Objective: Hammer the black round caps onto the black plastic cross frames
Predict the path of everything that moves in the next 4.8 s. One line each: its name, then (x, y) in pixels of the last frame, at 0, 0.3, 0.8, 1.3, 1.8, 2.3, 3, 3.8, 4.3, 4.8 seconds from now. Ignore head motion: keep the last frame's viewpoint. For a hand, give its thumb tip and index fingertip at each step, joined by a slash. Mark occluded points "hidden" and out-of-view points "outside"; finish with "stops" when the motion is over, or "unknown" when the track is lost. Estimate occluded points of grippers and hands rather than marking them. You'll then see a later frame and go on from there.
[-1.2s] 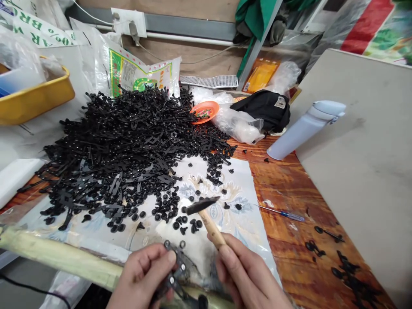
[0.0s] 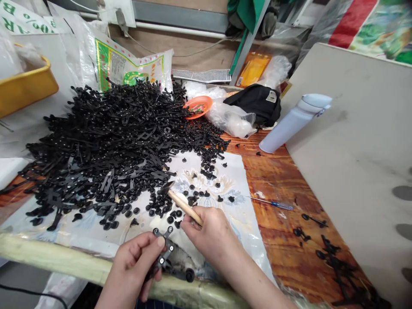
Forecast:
wooden-handled hammer: (187, 209) (189, 203) (191, 215) (196, 205) (201, 207) (200, 206) (221, 243) (220, 238) (226, 212) (191, 209)
black plastic cross frame: (164, 251) (163, 249) (166, 251) (173, 252) (180, 251) (186, 252) (185, 255) (185, 258) (202, 275) (163, 258)
left hand: (167, 237)/(162, 257) (167, 237)/(162, 254) (171, 237)/(165, 259) (179, 238)/(170, 261) (185, 235)/(179, 256) (191, 235)/(185, 254) (190, 234)/(178, 260) (187, 237)/(174, 260) (180, 288)/(187, 252) (177, 248)/(170, 270)
right hand: (190, 223)/(193, 232) (191, 218)/(198, 229) (196, 236)/(194, 239) (196, 221)/(200, 231) (204, 223)/(209, 232) (206, 221)/(211, 230) (241, 264)/(222, 229) (234, 259)/(218, 229) (204, 245)/(206, 251) (193, 233)/(191, 234)

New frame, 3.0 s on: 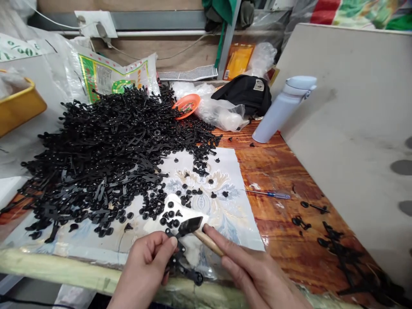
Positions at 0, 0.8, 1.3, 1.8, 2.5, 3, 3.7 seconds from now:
wooden-handled hammer: (207, 240) (208, 236) (207, 208) (180, 209) (199, 214) (202, 222) (199, 217)
black plastic cross frame: (175, 256) (175, 259) (183, 274) (149, 261) (161, 246) (163, 245) (165, 245)
left hand: (178, 235)/(168, 261) (177, 238)/(165, 262) (154, 290)/(172, 252) (162, 250)/(159, 272) (171, 240)/(167, 243) (169, 235)/(167, 261) (175, 236)/(170, 260)
right hand: (229, 259)/(208, 226) (222, 255)/(207, 227) (184, 245)/(190, 250) (183, 233)/(180, 234) (201, 232)/(198, 235) (205, 237)/(215, 247) (214, 241)/(200, 223)

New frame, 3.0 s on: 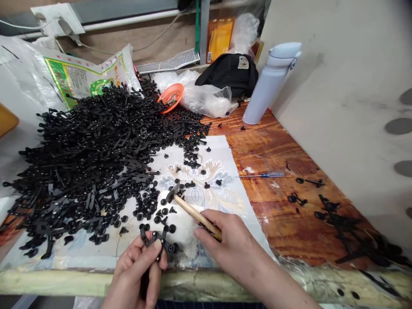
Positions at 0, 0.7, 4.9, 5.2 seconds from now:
wooden-handled hammer: (196, 215) (190, 212) (232, 180) (232, 180)
right hand: (201, 230)/(210, 239) (206, 234)/(190, 218) (132, 231)/(133, 199) (138, 201)/(132, 200)

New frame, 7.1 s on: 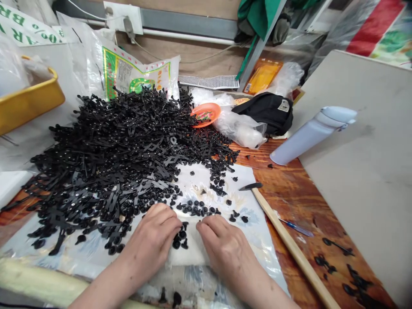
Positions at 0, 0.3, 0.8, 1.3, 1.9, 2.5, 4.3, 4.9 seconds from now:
black plastic cross frame: hidden hidden hidden hidden hidden hidden (218, 189) (203, 298)
left hand: (176, 225)/(184, 230) (179, 222)/(187, 224) (171, 236)/(182, 240) (171, 228)/(177, 234) (172, 220)/(179, 227) (174, 226)/(185, 222) (172, 213)/(177, 209) (216, 286)/(206, 292)
right hand: (209, 236)/(199, 244) (212, 245)/(197, 243) (204, 245)/(191, 243) (189, 238)/(184, 245) (192, 221)/(185, 227) (195, 219)/(194, 224) (232, 177)/(229, 188) (223, 269)/(217, 272)

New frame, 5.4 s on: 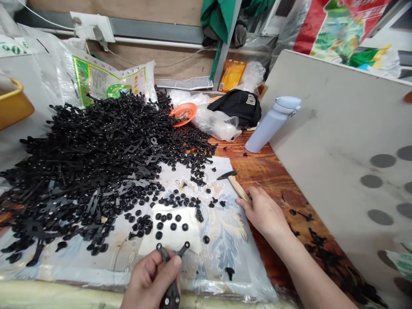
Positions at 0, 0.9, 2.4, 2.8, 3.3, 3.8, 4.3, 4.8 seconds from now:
wooden-handled hammer: (240, 191) (230, 199) (221, 226) (205, 234) (207, 239) (205, 239) stops
black plastic cross frame: (178, 267) (181, 259) (181, 268) (180, 268) (153, 272) (161, 253) (164, 250) (164, 250)
right hand: (242, 196)/(245, 196) (238, 209)/(243, 223) (231, 243)/(211, 215) (227, 244)/(207, 219) (223, 251)/(203, 226) stops

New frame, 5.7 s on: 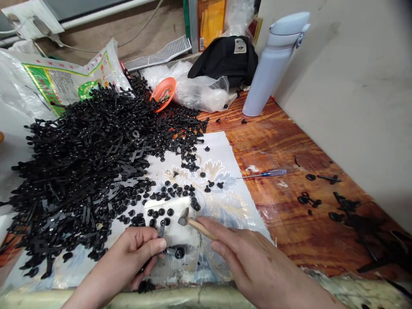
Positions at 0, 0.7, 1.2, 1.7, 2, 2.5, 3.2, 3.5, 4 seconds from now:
wooden-handled hammer: (201, 228) (174, 232) (181, 226) (175, 228) (195, 214) (190, 235) (171, 211) (193, 198) (198, 202)
black plastic cross frame: (154, 254) (155, 255) (156, 254) (168, 280) (157, 255) (161, 263) (155, 253) (161, 251) (164, 249)
left hand: (172, 237)/(155, 261) (167, 238)/(157, 259) (165, 240)/(155, 260) (176, 279)/(153, 306) (131, 272)/(120, 238) (149, 263)/(160, 266) (155, 242)/(152, 272) (160, 238)/(154, 267) (170, 237)/(158, 263)
right hand: (218, 242)/(194, 219) (200, 241)/(173, 215) (196, 241)/(173, 217) (169, 262)/(175, 251) (174, 252)/(187, 248) (173, 267)/(187, 264) (176, 232)/(170, 227) (192, 208)/(196, 221) (197, 214)/(202, 225)

